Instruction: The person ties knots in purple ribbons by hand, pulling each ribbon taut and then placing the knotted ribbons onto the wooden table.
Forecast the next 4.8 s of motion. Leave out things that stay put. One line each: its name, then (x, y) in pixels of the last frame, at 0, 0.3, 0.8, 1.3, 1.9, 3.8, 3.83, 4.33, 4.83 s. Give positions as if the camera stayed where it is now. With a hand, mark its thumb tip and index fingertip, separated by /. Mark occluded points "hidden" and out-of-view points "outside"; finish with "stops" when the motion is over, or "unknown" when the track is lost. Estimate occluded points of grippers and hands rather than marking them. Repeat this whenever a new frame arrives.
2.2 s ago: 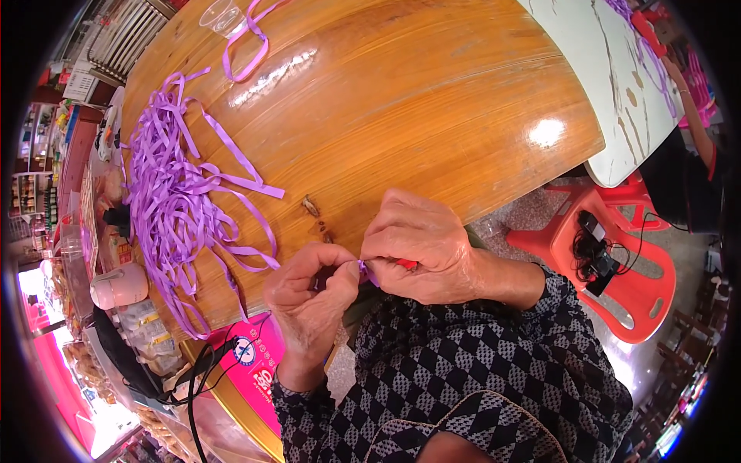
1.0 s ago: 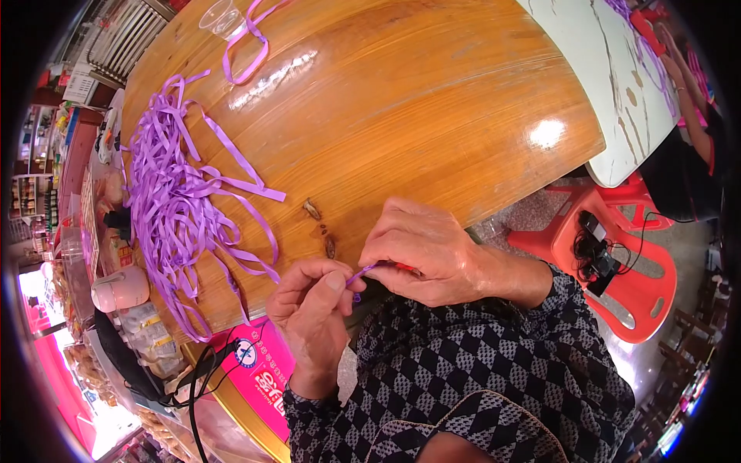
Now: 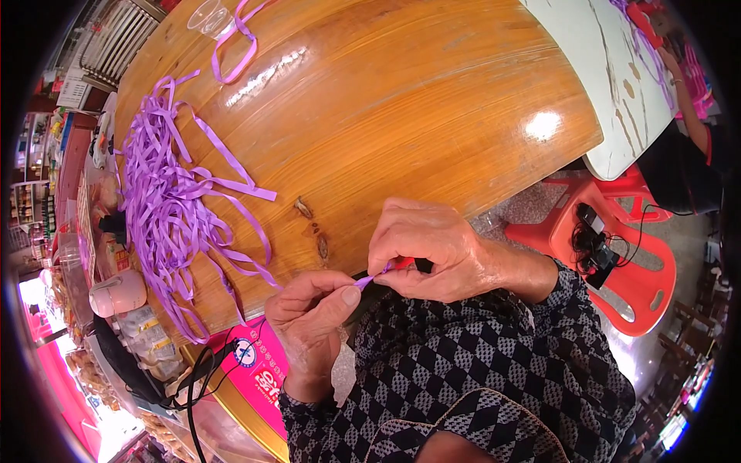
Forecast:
purple satin ribbon: (365, 281) (374, 281) (372, 277) (372, 273) (370, 269) (366, 277) (367, 276) (383, 236) (354, 290)
left hand: (352, 289)/(347, 278) (362, 289)/(357, 276) (359, 285)/(356, 276) (360, 275)/(357, 266) (359, 270)/(354, 266) (354, 273)/(354, 277) (357, 275)/(357, 278) (330, 303)/(334, 294) (331, 280)/(334, 248)
right hand: (382, 274)/(386, 269) (383, 276)/(390, 271) (382, 283)/(380, 269) (377, 276)/(371, 264) (386, 260)/(379, 259) (379, 254)/(377, 260) (379, 251)/(378, 260) (483, 105)/(473, 105) (365, 307)/(337, 275)

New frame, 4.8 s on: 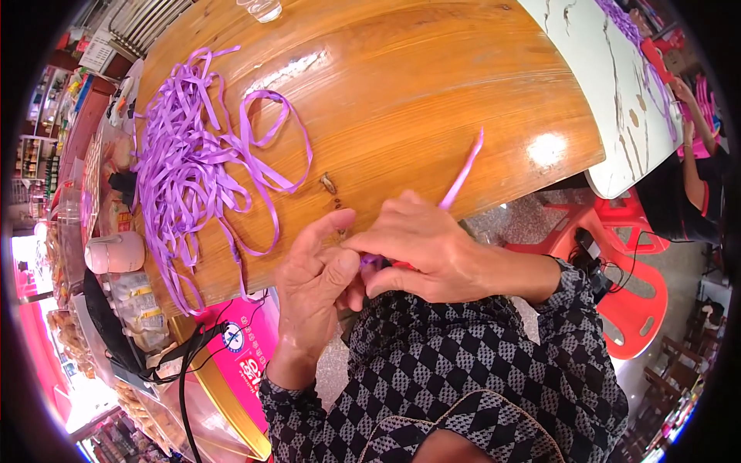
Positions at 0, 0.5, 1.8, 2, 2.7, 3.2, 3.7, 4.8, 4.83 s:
purple satin ribbon: (370, 264) (386, 264) (379, 149) (390, 274) (378, 296) (378, 237) (379, 235) (374, 240) (374, 240)
left hand: (351, 250)/(354, 225) (372, 258)/(379, 266) (167, 242)/(172, 231) (226, 219)/(230, 204) (365, 236)/(351, 228) (374, 249)/(365, 235) (376, 249)/(366, 235) (371, 246)/(363, 240) (370, 246)/(363, 241)
right hand: (379, 283)/(359, 245) (387, 269)/(390, 254) (593, 78)/(580, 71) (499, 104)/(489, 87) (391, 228)/(388, 210) (392, 233)/(387, 223) (392, 235)/(387, 221) (385, 239)/(384, 228) (385, 239)/(383, 229)

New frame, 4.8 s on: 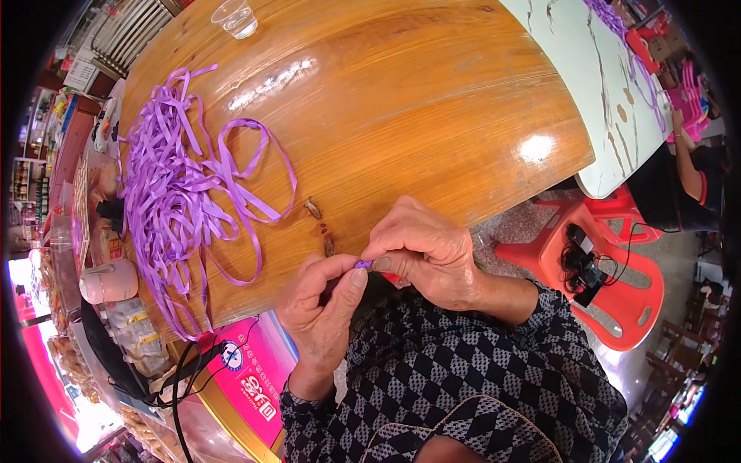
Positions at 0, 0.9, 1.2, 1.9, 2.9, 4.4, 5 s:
purple satin ribbon: (362, 264) (359, 263) (361, 266) (368, 275) (424, 185) outside outside
purple satin ribbon: hidden hidden hidden hidden hidden (237, 189) (264, 174)
left hand: (359, 270)/(352, 264) (362, 267)/(349, 261) (362, 267)/(347, 255) (360, 266)/(354, 266) (298, 205)/(280, 196) (234, 198)/(225, 185) (242, 231)/(231, 216)
right hand: (373, 263)/(371, 254) (367, 263)/(368, 258) (369, 267)/(372, 257) (384, 272)/(383, 271) (366, 109)/(376, 117) outside (307, 178)/(313, 172)

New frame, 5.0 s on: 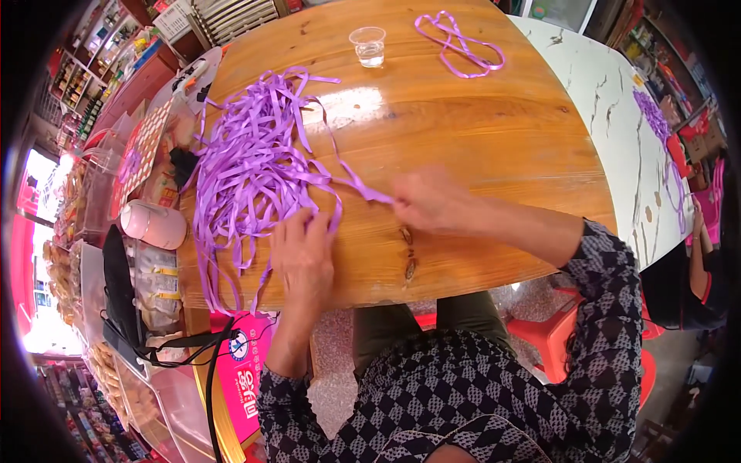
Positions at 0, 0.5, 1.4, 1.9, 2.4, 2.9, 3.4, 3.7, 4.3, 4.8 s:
purple satin ribbon: (365, 191) (430, 152) (469, 260) (473, 250) (427, 238) (435, 276) (435, 273) (420, 266) (426, 263) (439, 255)
left hand: (326, 232)/(324, 215) (263, 181)/(261, 176) (462, 234)/(479, 219) (456, 244)/(448, 238) (438, 262)/(441, 235) (434, 290)/(440, 275) (433, 267)/(426, 253) (419, 264)/(418, 256) (418, 258)/(423, 260) (419, 250)/(432, 250)
right hand: (398, 207)/(404, 205) (570, 155)/(572, 164) (504, 237)/(502, 232) (491, 267)/(489, 263) (453, 292)/(450, 282) (456, 269)/(460, 257) (451, 258)/(450, 240) (433, 269)/(431, 247) (443, 273)/(441, 259) (445, 266)/(446, 264)

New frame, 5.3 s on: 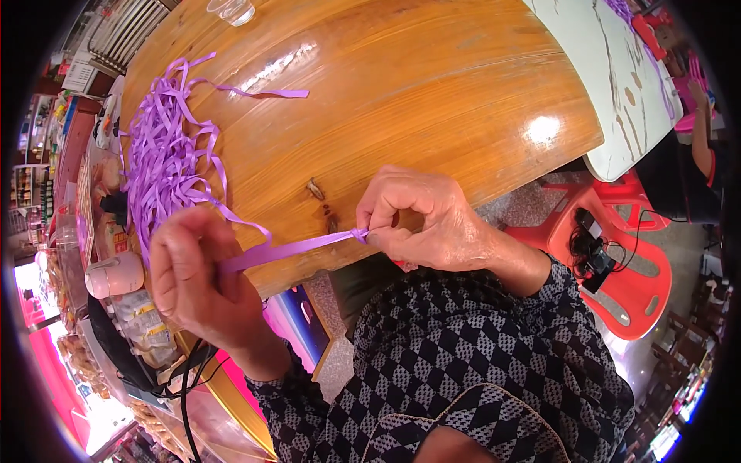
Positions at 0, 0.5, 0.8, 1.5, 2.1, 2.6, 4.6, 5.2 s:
purple satin ribbon: (299, 247) (353, 228) (355, 224) (355, 221) (365, 234) (360, 245) (361, 248) (279, 295)
left hand: (176, 234)/(203, 211) (350, 232)/(347, 216) (351, 235)/(347, 221) (348, 234)/(345, 222) (346, 238)/(349, 227) (343, 254)/(341, 243) (351, 245)/(350, 247) (379, 280)/(377, 281)
right hand: (376, 235)/(391, 236) (376, 223)/(379, 224) (376, 218)/(377, 218) (374, 223)/(374, 216) (362, 251)/(349, 214) (369, 246)/(372, 230) (370, 258)/(371, 243) (393, 279)/(404, 279)

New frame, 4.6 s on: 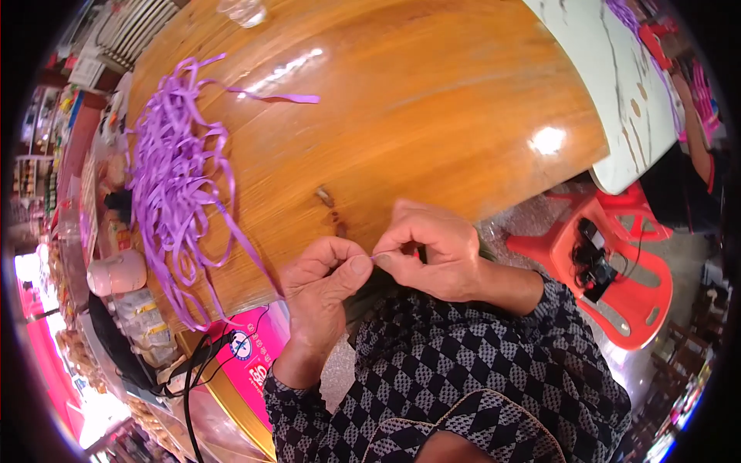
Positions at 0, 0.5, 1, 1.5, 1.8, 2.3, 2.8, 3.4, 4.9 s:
purple satin ribbon: (373, 257) (288, 301) (205, 283) (295, 176) (259, 196) (343, 213) (368, 251) (367, 252) (365, 229)
left hand: (363, 254)/(362, 255) (390, 290)/(387, 290) (49, 267)/(64, 270) (142, 201)/(126, 201) (364, 190)/(359, 155) (291, 223)/(315, 222) (394, 255)/(387, 230) (374, 248)/(361, 230) (360, 229)/(366, 229)
right hand: (381, 267)/(383, 253) (403, 289)/(415, 289) (325, 293)/(309, 273) (409, 119)/(405, 116) (370, 195)/(372, 194) (409, 209)/(407, 205) (420, 239)/(393, 228) (382, 233)/(374, 214) (383, 237)/(383, 225)

